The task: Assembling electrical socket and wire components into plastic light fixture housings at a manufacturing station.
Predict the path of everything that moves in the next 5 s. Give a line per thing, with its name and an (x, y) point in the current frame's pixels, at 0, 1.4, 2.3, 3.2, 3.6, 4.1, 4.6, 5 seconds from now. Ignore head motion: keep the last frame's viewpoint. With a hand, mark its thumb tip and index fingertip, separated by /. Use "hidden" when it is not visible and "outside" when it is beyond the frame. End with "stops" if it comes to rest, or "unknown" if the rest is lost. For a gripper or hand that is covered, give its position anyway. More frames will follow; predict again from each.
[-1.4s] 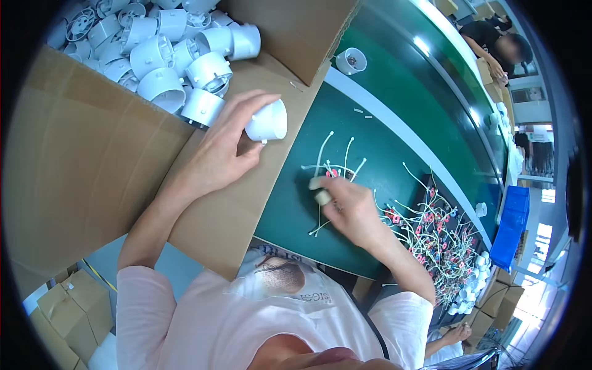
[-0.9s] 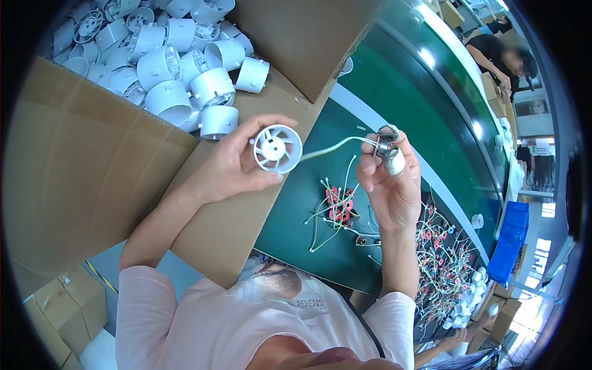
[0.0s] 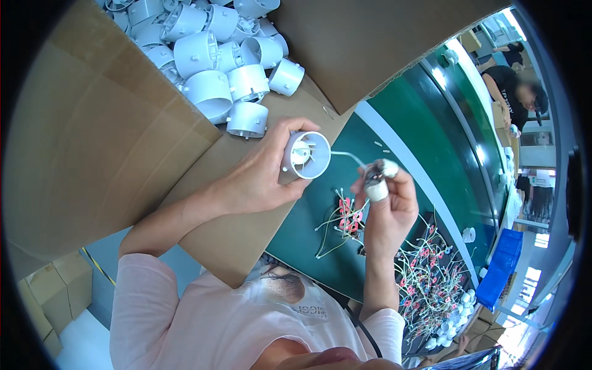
white plastic housing: (307, 154) (347, 144) (404, 101) hidden hidden hidden hidden hidden
white plastic housing: (287, 78) (287, 78) (332, 154) (326, 161) (324, 164) (323, 156) (330, 177) (329, 176)
small round component with white wire: (373, 175) hidden (405, 102) hidden hidden hidden hidden hidden
small round component with white wire: hidden hidden hidden (378, 198) (397, 202) (428, 223) (435, 232) (428, 214)
left hand: (310, 186)/(313, 128) (314, 172)/(333, 126) (323, 168)/(338, 126) unknown
right hand: (377, 183)/(382, 161) (360, 149)/(358, 133) (365, 191)/(359, 172) (378, 201)/(383, 188) (394, 212)/(395, 191) (437, 237)/(429, 201) (448, 244)/(427, 216) (449, 221)/(424, 201)

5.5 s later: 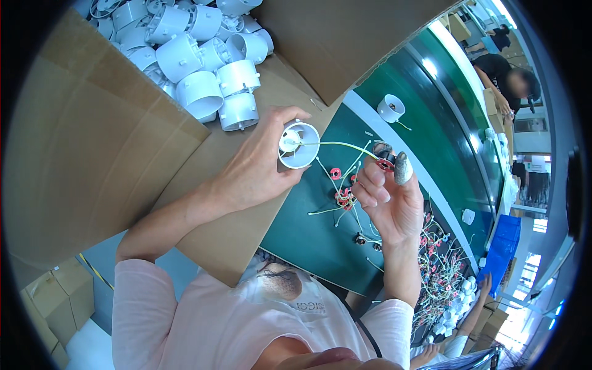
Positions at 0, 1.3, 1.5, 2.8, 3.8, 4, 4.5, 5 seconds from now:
white plastic housing: (299, 145) (306, 154) (308, 156) (379, 95) (379, 95) hidden hidden hidden
white plastic housing: (239, 111) (239, 111) (239, 111) hidden (285, 130) (277, 143) (289, 160) (291, 162)
small round component with white wire: (386, 162) (328, 157) (324, 160) hidden hidden hidden hidden hidden
small round component with white wire: hidden hidden hidden hidden (382, 182) (393, 170) (367, 133) (348, 115)
left hand: (301, 161)/(303, 116) (307, 175)/(314, 128) (305, 173)/(319, 127) (237, 121)/(265, 94) (277, 158)/(289, 111) (282, 179)/(299, 124) (284, 190)/(310, 145) (285, 192)/(313, 147)
right hand: (413, 163)/(379, 148) (331, 173)/(331, 149) (332, 170)/(332, 149) (376, 121)/(377, 110) (393, 184)/(371, 166) (415, 170)/(376, 150) (394, 124)/(357, 114) (370, 110)/(329, 99)

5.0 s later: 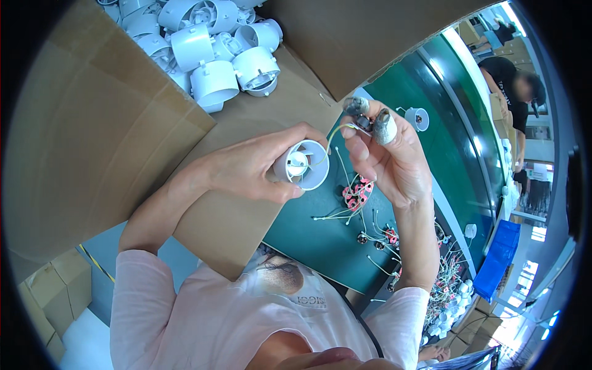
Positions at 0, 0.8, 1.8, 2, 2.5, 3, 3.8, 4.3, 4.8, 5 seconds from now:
white plastic housing: (302, 166) (290, 153) (300, 152) (291, 142) (291, 143) (293, 137) (387, 100) (387, 100) (387, 100) hidden
white plastic housing: hidden hidden hidden hidden hidden hidden (272, 81) (293, 127) stops
small round component with white wire: (365, 122) (345, 161) (327, 154) (306, 148) (297, 146) (294, 139) hidden hidden hidden hidden
left hand: (293, 195)/(324, 150) (282, 178)/(307, 136) (295, 177)/(315, 129) (292, 165)/(308, 118) (291, 162)/(305, 118) (294, 161)/(304, 116) (257, 87)/(286, 61) (287, 149)/(292, 124) (291, 146)/(304, 107) (289, 148)/(302, 109)
right hand: (390, 121)/(345, 103) (342, 178)/(334, 157) (335, 168)/(333, 142) (320, 157)/(319, 134) (312, 155)/(309, 137) (307, 148)/(308, 130) (372, 150)/(372, 138) (346, 189)/(341, 175) (381, 174)/(382, 157) (378, 175)/(377, 158)

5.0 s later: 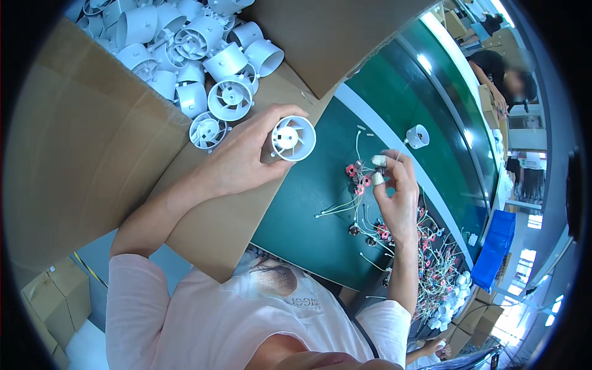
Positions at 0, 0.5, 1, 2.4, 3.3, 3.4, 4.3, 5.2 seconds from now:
white plastic housing: (291, 139) (292, 142) (290, 145) (286, 144) (289, 160) (291, 161) (281, 153) (288, 160)
small round component with white wire: (380, 170) (397, 185) (389, 174) (417, 190) (380, 171) (367, 167) (297, 143) (330, 157)
left hand: (289, 158)/(303, 116) (286, 170)/(307, 122) (285, 173)/(306, 126) (281, 172)/(303, 127) (285, 187)/(306, 133) (285, 189)/(308, 138) (286, 185)/(306, 133) (289, 184)/(303, 137)
right hand: (379, 179)/(378, 162) (396, 190)/(394, 172) (391, 177)/(389, 163) (414, 196)/(420, 182) (374, 184)/(382, 152) (360, 179)/(368, 148) (296, 157)/(301, 131) (337, 158)/(328, 139)

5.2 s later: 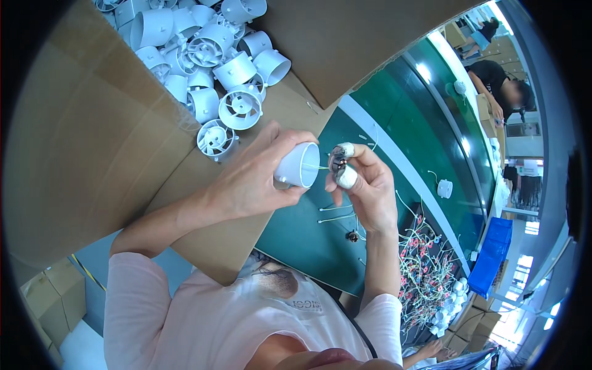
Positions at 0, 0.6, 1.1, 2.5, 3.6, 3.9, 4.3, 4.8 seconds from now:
white plastic housing: (298, 165) (302, 171) (301, 168) (371, 90) hidden hidden hidden hidden
white plastic housing: (240, 108) (240, 108) (240, 108) (255, 98) (311, 166) (309, 168) (312, 168) (307, 171)
small round component with white wire: (339, 163) (323, 172) hidden hidden hidden hidden hidden hidden
small round component with white wire: hidden hidden hidden hidden (411, 176) (384, 173) (369, 168) (357, 214)
left hand: (298, 188)/(313, 143) (297, 186)/(311, 147) (302, 193)/(317, 144) (242, 129)/(264, 90) (306, 192)/(323, 146) (303, 193)/(317, 145) (305, 197)/(318, 140) (299, 195)/(321, 145)
right hand: (347, 164)/(336, 145) (324, 187)/(327, 159) (318, 180)/(315, 163) (386, 102)/(387, 92) (419, 190)/(411, 160) (385, 190)/(391, 154) (366, 182)/(375, 160) (358, 211)/(351, 204)

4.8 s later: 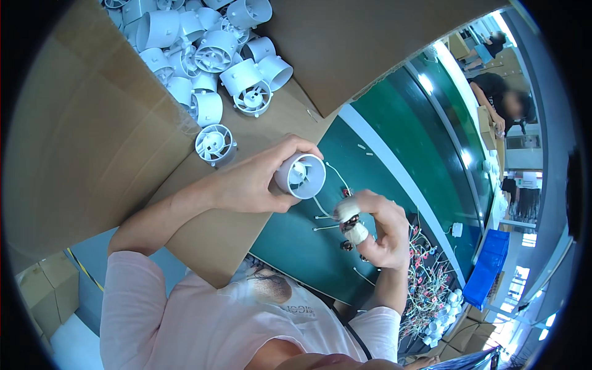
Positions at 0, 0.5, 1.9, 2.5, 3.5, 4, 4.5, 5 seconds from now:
white plastic housing: (302, 176) (303, 176) (396, 135) (398, 129) (398, 129) hidden hidden hidden
white plastic housing: (275, 72) (275, 72) hidden (295, 80) (307, 194) (304, 186) (296, 170) (300, 173)
small round component with white wire: (351, 221) (326, 172) hidden (400, 130) (400, 130) hidden hidden hidden
small round component with white wire: hidden hidden hidden (364, 201) (430, 216) (416, 240) (373, 228) (351, 237)
left hand: (294, 200)/(317, 151) (297, 198)/(319, 149) (295, 106)/(311, 71) (298, 75)/(306, 66) (307, 230)/(332, 184) (297, 225)/(323, 167) (301, 196)/(312, 139) (290, 196)/(317, 144)
right hand: (352, 219)/(344, 210) (328, 191)/(328, 161) (399, 140)/(399, 134) (375, 205)/(374, 193) (423, 223)/(432, 207) (405, 246)/(425, 234) (365, 230)/(378, 223) (355, 230)/(362, 233)

